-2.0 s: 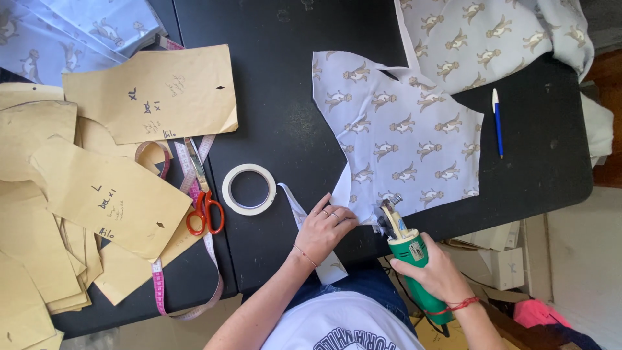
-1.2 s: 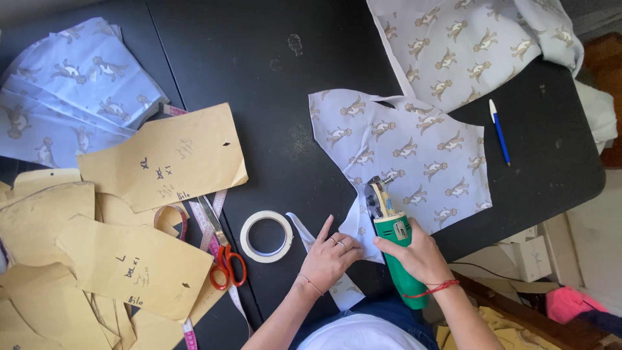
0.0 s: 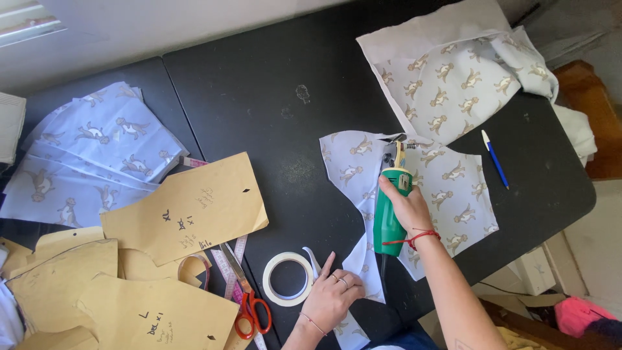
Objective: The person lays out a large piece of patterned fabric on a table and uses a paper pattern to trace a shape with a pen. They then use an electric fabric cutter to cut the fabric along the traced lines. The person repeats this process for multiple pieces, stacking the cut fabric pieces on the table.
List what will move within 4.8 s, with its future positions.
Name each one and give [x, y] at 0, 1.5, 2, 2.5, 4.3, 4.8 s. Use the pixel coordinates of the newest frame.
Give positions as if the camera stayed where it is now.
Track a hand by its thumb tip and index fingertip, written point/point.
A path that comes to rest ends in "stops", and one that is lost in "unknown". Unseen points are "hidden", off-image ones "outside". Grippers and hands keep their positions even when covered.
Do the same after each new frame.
green electric fabric cutter: [394, 194] [545, 209] [556, 206] [552, 204] hidden hidden
patterned fabric panel: [442, 202] [442, 202] [442, 202] [417, 203] [413, 210] [345, 225]
patterned fabric offcuts: [358, 199] [368, 329] [347, 242] outside outside outside
left hand: [357, 288]/[362, 293] outside [371, 300]/[350, 315] outside outside outside
right hand: [384, 179]/[397, 190] [542, 227]/[571, 211] [521, 208]/[542, 184] [466, 193]/[483, 172] [439, 198]/[439, 197] unknown

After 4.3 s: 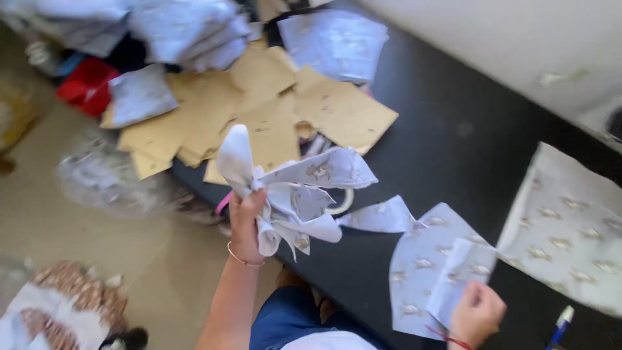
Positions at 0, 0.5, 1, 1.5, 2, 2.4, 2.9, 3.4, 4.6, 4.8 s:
patterned fabric panel: [442, 277] [390, 221] [342, 170] [257, 154] [242, 149] [249, 157] [259, 170] [252, 170] [313, 157] [315, 132]
patterned fabric offcuts: [287, 194] outside [68, 121] hidden hidden hidden hidden hidden hidden hidden
stack of cut fabric pieces: [185, 24] [185, 24] [185, 24] [185, 24] outside outside outside outside [125, 28] outside
folded patterned fabric piece: hidden hidden hidden hidden hidden hidden hidden hidden [221, 112] [212, 95]
left hand: [264, 191]/[262, 189] outside [83, 122]/[65, 122] [132, 27]/[132, 13] outside [201, 44]/outside outside outside [206, 103]/[202, 94] [209, 100]/[208, 99]

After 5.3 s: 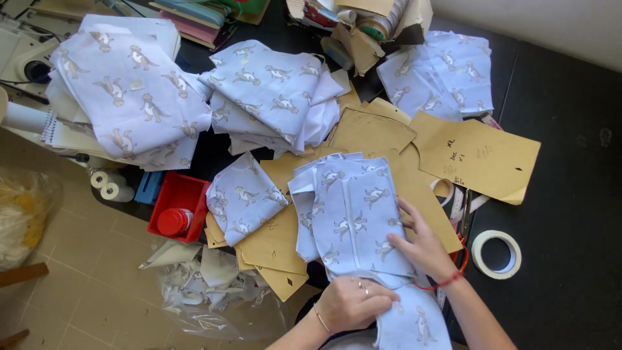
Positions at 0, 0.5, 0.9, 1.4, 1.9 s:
stack of cut fabric pieces: [326, 204] [332, 203] [330, 212] [331, 207] [211, 120]
folded patterned fabric piece: [412, 316] [361, 186] [281, 176] [192, 298] outside
left hand: [390, 304]/[388, 306] [392, 231]/[372, 193] [280, 191]/[261, 166] [165, 305]/[170, 283] outside
right hand: [388, 237]/[396, 199] [393, 224]/[401, 209] [373, 243]/[367, 240] [349, 211]/[362, 200] [249, 128]/[253, 112]

